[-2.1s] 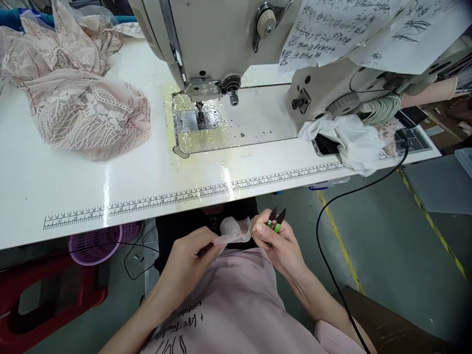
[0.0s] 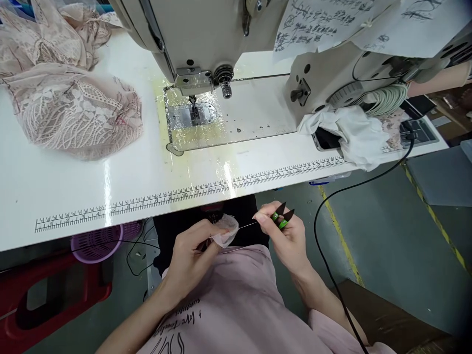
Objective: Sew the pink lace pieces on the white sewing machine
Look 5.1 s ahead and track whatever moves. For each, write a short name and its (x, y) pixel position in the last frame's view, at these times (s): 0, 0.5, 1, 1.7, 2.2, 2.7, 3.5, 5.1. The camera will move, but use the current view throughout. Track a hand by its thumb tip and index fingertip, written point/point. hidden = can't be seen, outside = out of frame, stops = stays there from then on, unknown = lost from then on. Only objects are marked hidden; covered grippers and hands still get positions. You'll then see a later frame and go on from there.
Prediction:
pink lace piece: (225, 231) (226, 231) (202, 223) (220, 226) (205, 230) (179, 230) (170, 265) hidden
green thread snips: (280, 219) (253, 232) (299, 214) (244, 237) (277, 212) (316, 239) (241, 231) (266, 133)
left hand: (224, 236)/(231, 237) (221, 243)/(223, 246) (185, 228)/(188, 236) (215, 236)/(223, 233) (191, 238)/(195, 236) (153, 232)/(152, 225) (148, 255)/(151, 255) unknown
right hand: (259, 215)/(257, 223) (233, 238)/(254, 242) (277, 217)/(294, 231) (220, 231)/(216, 232) (265, 208)/(265, 212) (309, 237)/(311, 231) (214, 257)/(192, 216) (241, 153)/(235, 123)

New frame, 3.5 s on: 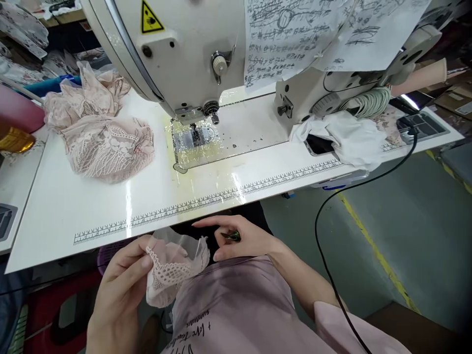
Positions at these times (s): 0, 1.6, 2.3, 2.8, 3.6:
pink lace piece: (174, 265) hidden (198, 195) (207, 209) (136, 170)
green thread snips: (233, 235) (244, 152) (238, 135) stops
right hand: (212, 260)/(194, 225) (232, 167)/(224, 143) (237, 137)/(233, 133) (205, 166)/(201, 158) (214, 153)/(212, 156)

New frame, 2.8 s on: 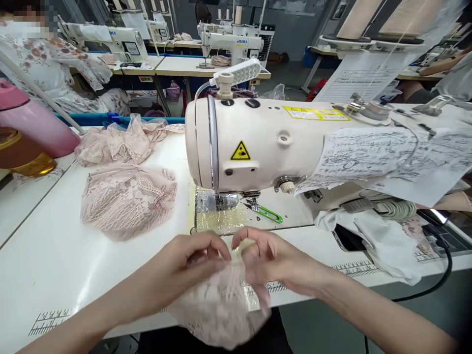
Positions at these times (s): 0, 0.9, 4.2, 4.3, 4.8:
pink lace piece: (220, 305) (144, 229) (139, 229) stops
left hand: (223, 253)/(222, 257) (138, 195)/(146, 190) unknown
right hand: (241, 274)/(232, 248) (237, 229)/(233, 229) (240, 223)/(238, 223) (251, 222)/(245, 220) (335, 222)/(325, 223)

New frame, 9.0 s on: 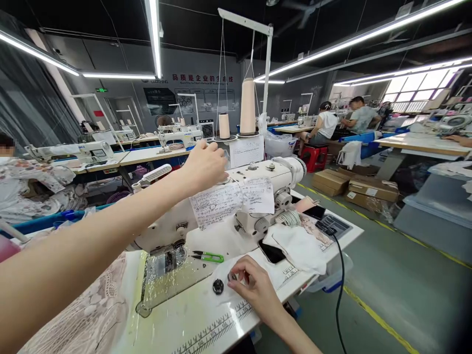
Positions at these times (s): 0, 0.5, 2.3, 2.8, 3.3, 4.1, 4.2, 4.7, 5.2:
empty metal bobbin: (233, 278) (231, 279) (234, 275) (276, 190) (221, 175) stops
left hand: (227, 172)/(219, 172) (242, 140)/(241, 138) unknown
right hand: (228, 280)/(232, 277) (228, 280)/(231, 278) (229, 279)/(233, 273) (266, 198)/(267, 191) (217, 177)/(224, 175) (262, 184)/(271, 170) (265, 176)/(275, 168) (262, 171)/(274, 173) (217, 180)/(219, 182)

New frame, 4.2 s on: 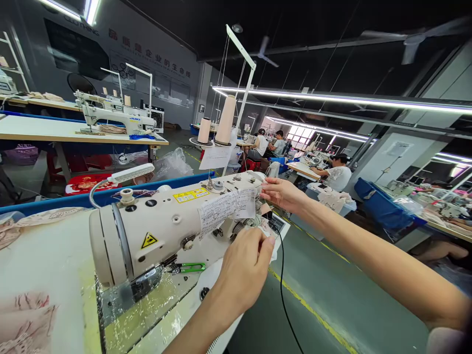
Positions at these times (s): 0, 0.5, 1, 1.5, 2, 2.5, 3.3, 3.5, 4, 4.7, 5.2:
bobbin wound with thread: hidden hidden hidden hidden hidden (246, 225) (249, 223) (251, 207) (243, 208) (238, 201) (235, 194)
left hand: (270, 236)/(263, 255) (269, 236)/(262, 255) (261, 226)/(257, 249) (255, 222)/(251, 243) (255, 223)/(250, 245) (244, 214)/(245, 235) (250, 208)/(251, 229) (254, 197)/(252, 216) (242, 199)/(246, 212) (239, 196)/(244, 205) (234, 191)/(243, 196)
right hand: (258, 189)/(263, 183) (251, 184)/(260, 186) (220, 189)/(222, 192) (214, 184)/(218, 185) (227, 186)/(227, 188) (229, 179)/(228, 181) (217, 181)/(215, 183) (223, 176)/(220, 177) (216, 176)/(217, 180) (224, 178)/(223, 181) (218, 176)/(216, 181)

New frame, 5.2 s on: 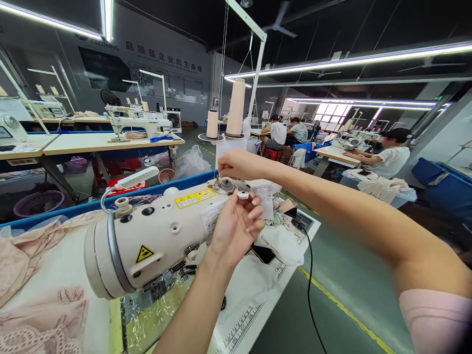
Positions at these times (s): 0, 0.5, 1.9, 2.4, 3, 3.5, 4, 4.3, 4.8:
green thread snips: (192, 269) (192, 269) (192, 269) (220, 265) (251, 260) (250, 190) (246, 186) stops
bobbin wound with thread: (243, 195) (241, 202) (236, 213) stops
left hand: (242, 191)/(252, 198) (240, 200)/(250, 206) (232, 209)/(242, 213) stops
right hand: (224, 175)/(222, 179) (229, 184)/(227, 190) (239, 174)/(229, 180) (222, 273)/(222, 269) (250, 257)/(242, 259) (258, 193)/(251, 187) (254, 189)/(242, 186) stops

